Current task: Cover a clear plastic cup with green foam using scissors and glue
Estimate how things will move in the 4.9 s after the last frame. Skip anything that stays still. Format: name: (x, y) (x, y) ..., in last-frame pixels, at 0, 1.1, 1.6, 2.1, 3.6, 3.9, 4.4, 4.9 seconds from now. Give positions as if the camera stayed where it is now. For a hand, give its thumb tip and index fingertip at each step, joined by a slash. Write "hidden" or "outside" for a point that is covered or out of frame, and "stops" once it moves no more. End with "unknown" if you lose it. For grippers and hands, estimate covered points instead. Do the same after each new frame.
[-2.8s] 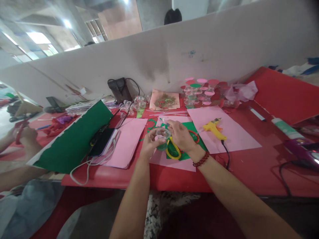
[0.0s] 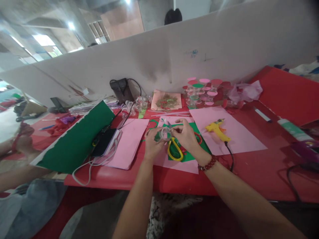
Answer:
right hand: (172, 130)/(175, 123) (172, 128)/(170, 124) (173, 130)/(170, 122) (177, 127)/(171, 126) (172, 129)/(169, 123) stops

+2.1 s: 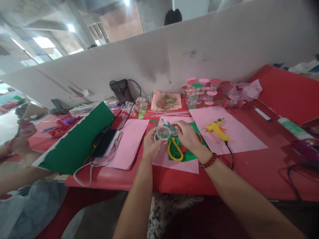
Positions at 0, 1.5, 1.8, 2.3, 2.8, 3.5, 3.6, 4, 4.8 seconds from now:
right hand: (176, 127)/(171, 126) (172, 130)/(169, 123) (171, 131)/(167, 125) (171, 133)/(164, 124) (171, 131)/(166, 124) (170, 130)/(168, 128) (169, 131)/(169, 128) (169, 131)/(169, 124) (172, 130)/(170, 121)

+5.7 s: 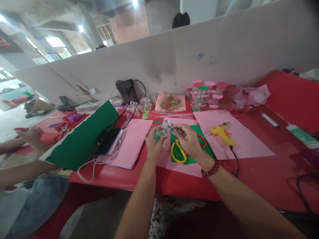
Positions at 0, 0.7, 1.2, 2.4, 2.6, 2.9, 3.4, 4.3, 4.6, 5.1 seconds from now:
clear plastic cup piece: (162, 132) (166, 132) (167, 133) (166, 133) (166, 133) (168, 135) (158, 133) (156, 130) (158, 131) (160, 129)
yellow hot glue gun: (222, 134) (222, 134) (222, 134) (222, 134) (222, 134) (222, 134) (222, 134) (218, 130) (225, 125) (221, 111)
left hand: (166, 135)/(162, 128) (167, 136)/(164, 129) (168, 137)/(165, 130) (169, 138)/(166, 129) (169, 139)/(166, 129) (170, 140)/(167, 130) (150, 126)/(158, 127) (160, 130)/(156, 125) (163, 131)/(160, 126) (166, 133)/(161, 126)
right hand: (175, 130)/(172, 129) (174, 132)/(171, 133) (175, 132)/(174, 134) (175, 133)/(174, 135) (175, 133)/(175, 136) (178, 130)/(177, 133) (178, 129)/(175, 131) (223, 137)/(224, 133) (226, 131)/(230, 123) (218, 114)/(216, 113)

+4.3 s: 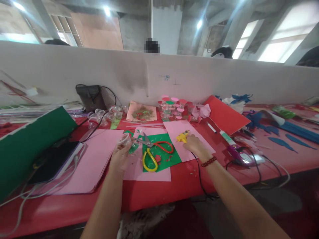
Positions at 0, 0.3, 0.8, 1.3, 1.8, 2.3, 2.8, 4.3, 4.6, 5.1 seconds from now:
clear plastic cup piece: (128, 142) (130, 143) (132, 141) (138, 139) (138, 142) (138, 146) stops
yellow hot glue gun: (183, 138) (187, 134) (182, 123) (163, 135) (157, 141) (155, 145) (155, 146) (156, 144) stops
left hand: (132, 142)/(127, 137) (136, 143)/(132, 137) (138, 144)/(133, 137) (139, 146)/(134, 139) (139, 148)/(136, 141) (141, 149)/(139, 141) stops
right hand: (186, 144)/(187, 140) (188, 139)/(190, 132) (181, 125)/(179, 124) (159, 139)/(155, 146) (152, 147)/(154, 150) (150, 155)/(154, 156) (149, 154)/(155, 157) (150, 152)/(157, 156) stops

